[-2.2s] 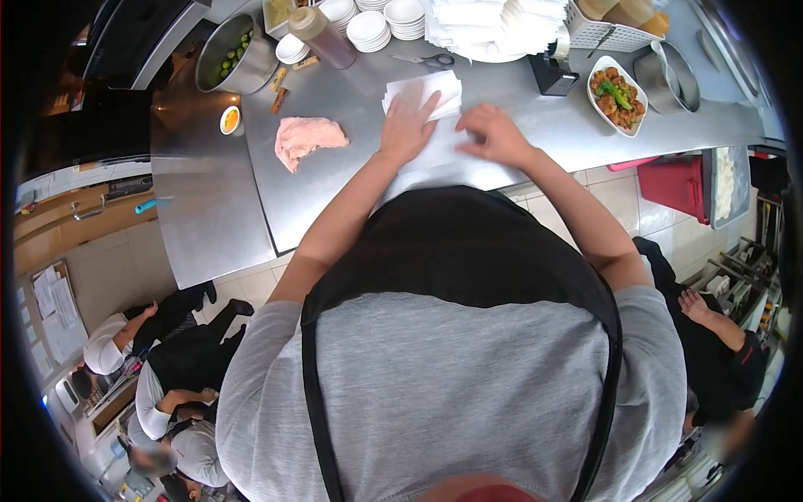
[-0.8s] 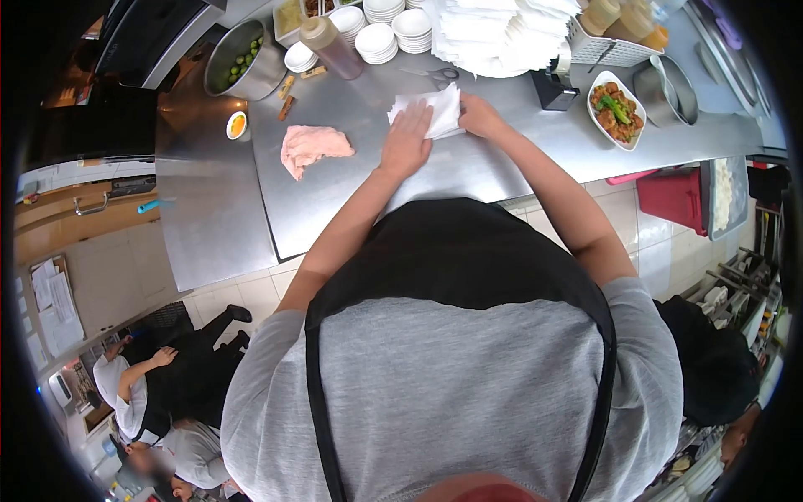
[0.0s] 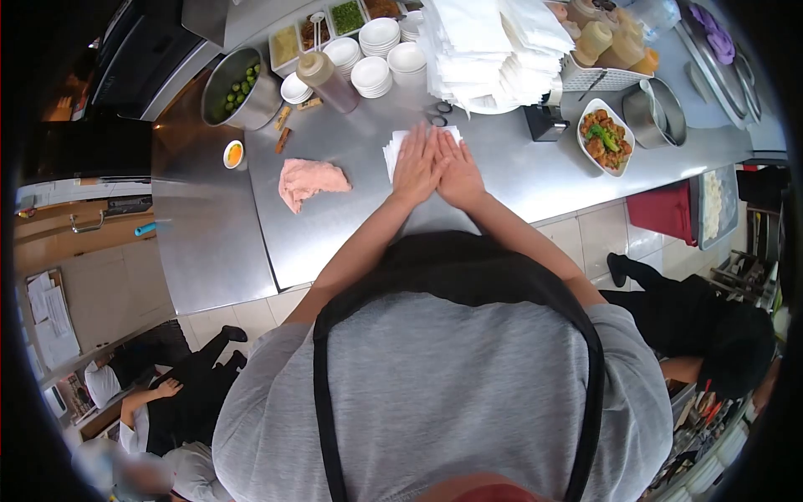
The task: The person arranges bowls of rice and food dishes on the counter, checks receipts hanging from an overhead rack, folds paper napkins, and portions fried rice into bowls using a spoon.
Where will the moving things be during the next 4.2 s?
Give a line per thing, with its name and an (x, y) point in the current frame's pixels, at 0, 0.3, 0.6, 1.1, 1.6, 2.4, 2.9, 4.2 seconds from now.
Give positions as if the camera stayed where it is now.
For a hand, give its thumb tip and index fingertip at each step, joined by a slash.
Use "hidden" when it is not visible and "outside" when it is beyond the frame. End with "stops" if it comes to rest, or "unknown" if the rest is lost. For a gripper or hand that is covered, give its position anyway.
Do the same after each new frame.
small stack of white paper napkins: (422, 151) (429, 153) (424, 150) (417, 163) (419, 171) (423, 139) (419, 166) (417, 156)
left hand: (447, 155)/(432, 125) (421, 158)/(399, 131) (416, 158)/(394, 131) (401, 177)/(387, 146) (403, 175)/(391, 150) (404, 159)/(400, 140) (426, 180)/(419, 156) (428, 173)/(423, 154)
right hand: (432, 169)/(433, 137) (460, 158)/(472, 129) (439, 150)/(453, 134) (441, 169)/(446, 133) (448, 174)/(453, 134) (434, 158)/(441, 133) (421, 180)/(424, 144) (447, 159)/(447, 151)

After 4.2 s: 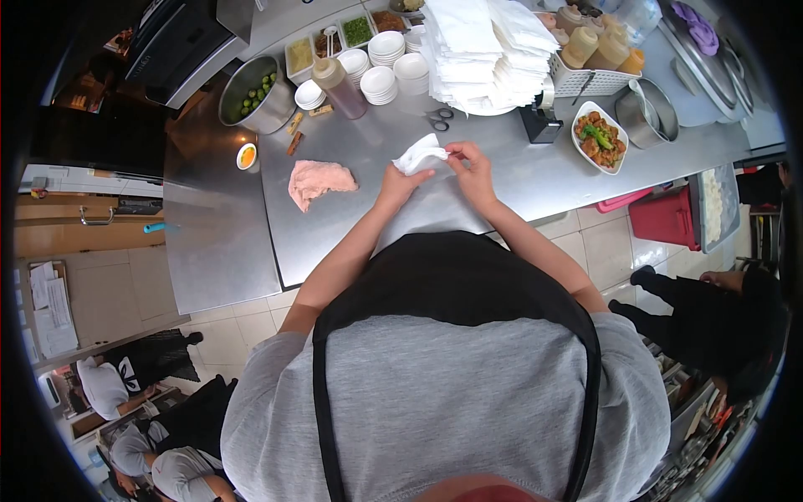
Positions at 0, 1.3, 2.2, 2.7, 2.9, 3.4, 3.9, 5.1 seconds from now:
small stack of white paper napkins: (420, 154) (456, 9) (464, 16) (454, 12) (458, 20) stops
printed order receipt: hidden hidden hidden (145, 12) (145, 12) (145, 12) (149, 10) (176, 34)
printed order receipt: hidden hidden hidden hidden hidden (133, 1) (133, 1) (125, 34)
left hand: (431, 169)/(426, 152) (449, 14)/outside outside (480, 12)/outside (425, 4)/outside (119, 40)/(112, 41) (136, 38)/(129, 36) (151, 66)/(155, 60)
right hand: (448, 155)/(448, 148) (575, 94)/(583, 77) (520, 1)/outside (495, 24)/(491, 4) (499, 15)/outside (458, 49)/(444, 16) (453, 206)/(430, 166) (403, 171)/(387, 112)

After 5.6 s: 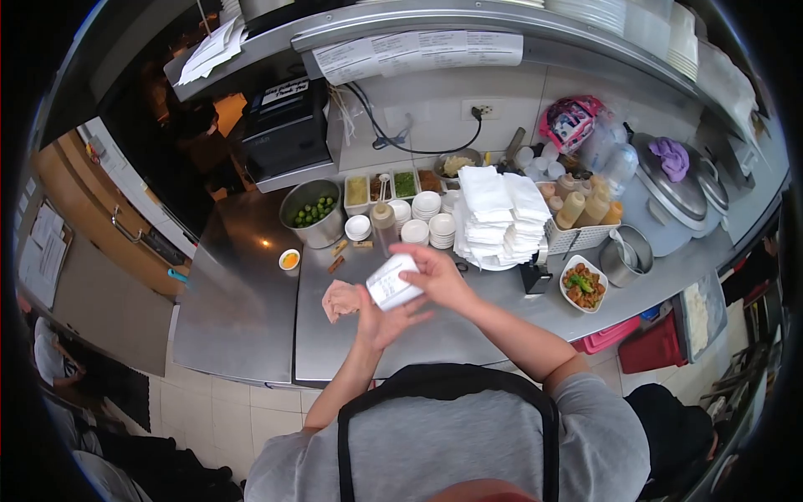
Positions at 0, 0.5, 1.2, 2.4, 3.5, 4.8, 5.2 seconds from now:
printed order receipt: (395, 281) (514, 92) (535, 53) stops
printed order receipt: (388, 289) (362, 269) (435, 285) hidden hidden hidden hidden
left hand: (376, 277)/(406, 271) (358, 263)/(363, 253) (433, 287)/(425, 273) (549, 447)/(551, 442) (554, 452)/(551, 447) (395, 408)/(393, 402) (367, 204)/(366, 187)
right hand: (404, 269)/(397, 238) (533, 114)/(530, 91) (474, 260)/(470, 235) unknown

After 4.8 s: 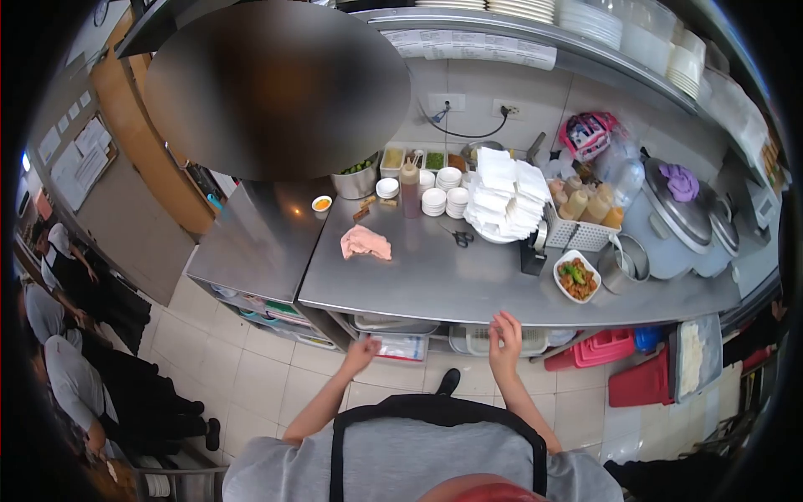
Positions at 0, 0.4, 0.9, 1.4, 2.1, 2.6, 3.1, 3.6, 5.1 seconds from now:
printed order receipt: (403, 43) (403, 43) (403, 43) (402, 49) (353, 25) (320, 11) hidden hidden hidden
printed order receipt: (433, 44) (433, 44) (433, 44) (433, 44) (433, 44) (433, 44) (433, 44) (436, 49) (307, 17)
left hand: (379, 344)/(379, 340) (398, 139)/(400, 129) (371, 40)/(391, 43) (372, 39)/(391, 42) outside (309, 1)/outside (425, 58)/(427, 56) (421, 54)/(427, 56) (304, 22)/(302, 14)
right hand: (496, 327)/(495, 314) (512, 282)/(511, 271) (489, 268)/(487, 258) (475, 276)/(475, 265) stops

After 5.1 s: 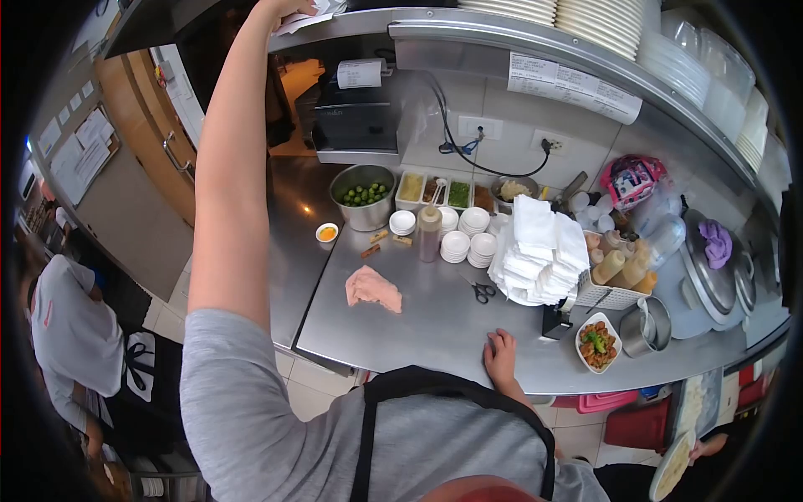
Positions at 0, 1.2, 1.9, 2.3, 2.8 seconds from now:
printed order receipt: (620, 105) (625, 101) (608, 93) hidden hidden
printed order receipt: (532, 74) (519, 81) (436, 69) stops
left hand: (305, 20)/(303, 9) (499, 71)/(505, 59) (398, 73)/(402, 67) (403, 62)/(411, 63) (384, 77)/(400, 76)
right hand: (489, 344)/(492, 333) (591, 70)/(607, 51) (577, 56)/(602, 44) stops

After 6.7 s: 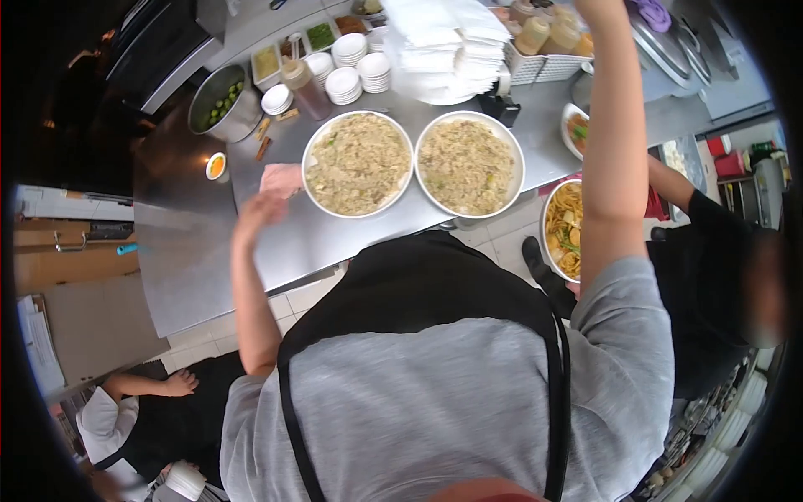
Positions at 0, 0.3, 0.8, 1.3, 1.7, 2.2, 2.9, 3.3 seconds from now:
white bowl of fried rice: (358, 163) (355, 164) (331, 201) (309, 213) (303, 214) stops
white bowl of fried rice: (469, 163) (469, 163) (465, 169) (416, 168) stops
white plastic rice spoon: hidden (604, 85) (604, 85) (604, 85) (604, 85) (605, 85) (567, 49) (400, 161)
left hand: (276, 193)/(280, 189) (324, 197)/(327, 186) (300, 237)/(299, 226) (282, 254)/(281, 239) (263, 265)/(259, 261) (275, 226)/(272, 223) (331, 206)/(331, 200) (362, 188)/(360, 182)
right hand: outside (516, 124)/(514, 121) (513, 143)/(513, 143) (503, 149)/(506, 146) (627, 96)/(626, 97) (604, 65)/(600, 75) (599, 93)/(593, 76) (439, 159)/(424, 149)

